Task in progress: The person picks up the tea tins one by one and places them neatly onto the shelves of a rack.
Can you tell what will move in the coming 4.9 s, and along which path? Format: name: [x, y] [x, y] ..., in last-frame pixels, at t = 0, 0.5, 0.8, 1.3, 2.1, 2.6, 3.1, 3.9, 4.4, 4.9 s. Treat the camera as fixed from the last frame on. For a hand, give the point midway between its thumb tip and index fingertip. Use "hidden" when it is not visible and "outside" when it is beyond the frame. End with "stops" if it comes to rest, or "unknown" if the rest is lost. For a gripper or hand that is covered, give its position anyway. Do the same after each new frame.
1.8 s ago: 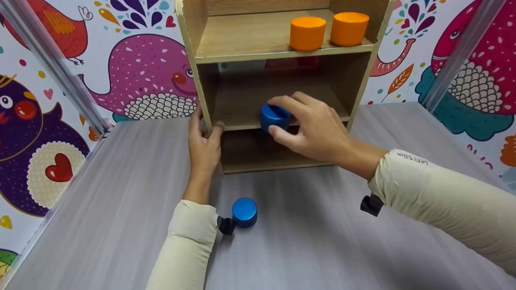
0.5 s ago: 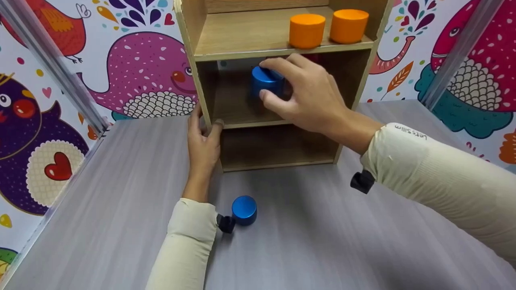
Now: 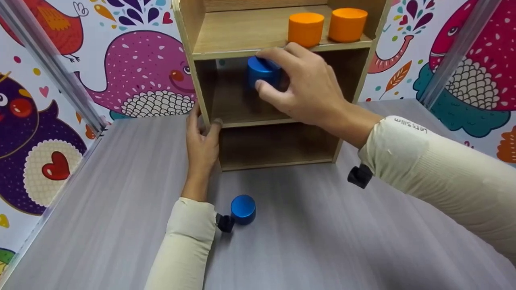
blue cylindrical tea tin: [264, 72] [260, 53] [257, 43] [256, 37] [254, 33] stops
right hand: [257, 73] [252, 54] [248, 43] [247, 36] [246, 29] [245, 22] [246, 26] [260, 128] [256, 153] [248, 182]

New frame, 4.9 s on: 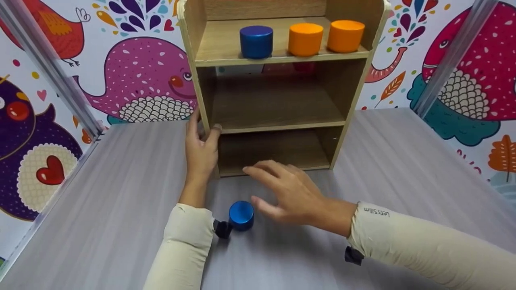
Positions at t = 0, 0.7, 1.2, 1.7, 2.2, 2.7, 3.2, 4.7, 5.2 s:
blue cylindrical tea tin: [241, 215] [241, 215] [241, 215] [241, 215] [243, 215] [244, 214] [245, 212] [244, 195] [243, 183]
right hand: [247, 188] [239, 218] [238, 223] [238, 225] [240, 225] [241, 224] [241, 221] [238, 202] [237, 189]

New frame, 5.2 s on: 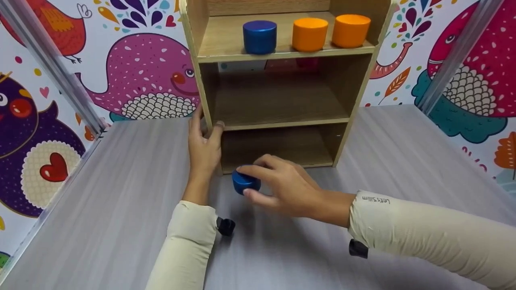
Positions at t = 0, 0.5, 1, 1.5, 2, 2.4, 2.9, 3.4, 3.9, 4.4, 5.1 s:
blue cylindrical tea tin: [246, 180] [240, 166] [235, 150] [231, 138] [225, 115] [221, 96] [215, 70] [213, 53] [213, 45] [211, 43] [210, 41]
right hand: [240, 186] [234, 170] [229, 154] [224, 141] [218, 116] [215, 97] [207, 69] [205, 52] [203, 44] [202, 39] [211, 19]

